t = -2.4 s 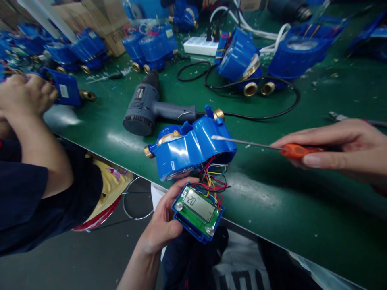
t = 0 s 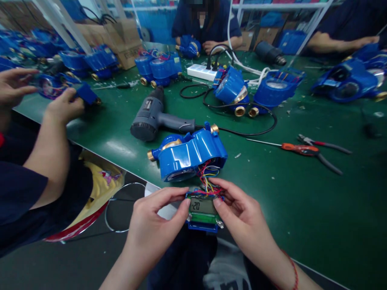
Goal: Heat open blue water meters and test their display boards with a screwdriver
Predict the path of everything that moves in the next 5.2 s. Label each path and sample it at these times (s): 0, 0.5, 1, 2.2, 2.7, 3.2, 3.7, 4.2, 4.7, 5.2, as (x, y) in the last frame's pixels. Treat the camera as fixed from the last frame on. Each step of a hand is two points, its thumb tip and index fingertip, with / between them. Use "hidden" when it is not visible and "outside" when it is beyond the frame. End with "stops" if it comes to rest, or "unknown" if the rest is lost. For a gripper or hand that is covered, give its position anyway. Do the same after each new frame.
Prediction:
left hand: (189, 199)/(191, 191) (187, 192)/(190, 197) (145, 203)/(139, 215) (183, 195)/(188, 196) (183, 195)/(187, 199) (178, 194)/(179, 203) (131, 196)/(128, 212) (180, 196)/(183, 200) (178, 196)/(180, 202) (177, 193)/(176, 205)
right hand: (214, 199)/(207, 182) (215, 203)/(207, 185) (216, 199)/(209, 184) (211, 199)/(207, 183) (212, 200)/(205, 184) (210, 203)/(202, 188) (211, 200)/(207, 184) (209, 203)/(205, 185) (209, 205)/(204, 188) (210, 206)/(206, 191)

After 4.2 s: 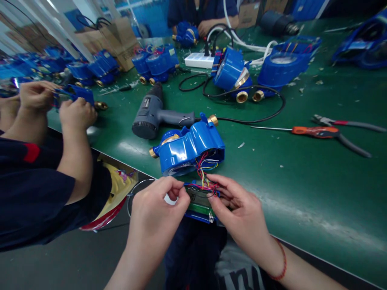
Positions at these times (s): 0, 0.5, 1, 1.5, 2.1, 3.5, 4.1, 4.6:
LCD display board in blue tray: (200, 202) (199, 201) (199, 203) (202, 201) (201, 201) (202, 201) (205, 197) (243, 153)
left hand: (181, 189)/(183, 193) (179, 189)/(181, 195) (178, 187)/(178, 198) (142, 210)/(136, 224) (175, 194)/(180, 189) (188, 184)/(187, 199) (177, 167)/(169, 132) (187, 161)/(184, 137)
right hand: (209, 195)/(204, 178) (209, 197)/(202, 181) (211, 198)/(204, 184) (211, 191)/(210, 177) (209, 189)/(211, 175) (209, 188)/(208, 176) (215, 194)/(217, 169) (254, 144)/(231, 117)

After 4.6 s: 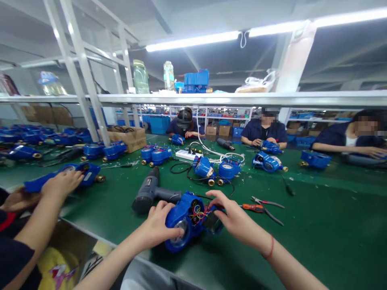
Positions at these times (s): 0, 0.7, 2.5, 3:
blue water meter: (186, 220) (205, 238) (204, 238) (200, 240)
LCD display board in blue tray: (213, 219) (213, 209) (206, 204) (209, 203)
left hand: (180, 230)/(177, 210) (201, 228)/(186, 222) unknown
right hand: (218, 213)/(206, 198) (203, 198)/(192, 202) (212, 222)/(196, 184) (215, 222)/(200, 197)

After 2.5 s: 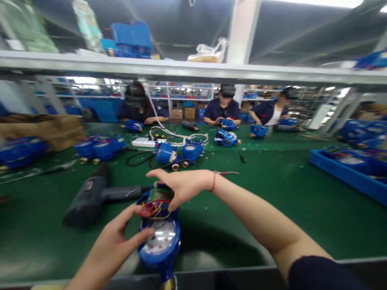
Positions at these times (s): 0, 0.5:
right hand: (168, 213)/(146, 176) (171, 211)/(153, 190)

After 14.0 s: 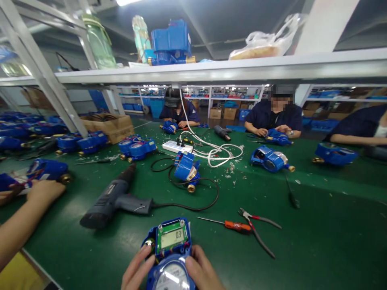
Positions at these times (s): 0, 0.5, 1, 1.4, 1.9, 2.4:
blue water meter: (171, 262) (180, 268) (171, 260) (163, 265) (182, 271) (183, 267)
right hand: (188, 258)/(180, 257) (195, 277)/(188, 254) outside/(188, 274) outside/(182, 276) (211, 244)/(210, 280) (210, 246)/(209, 283)

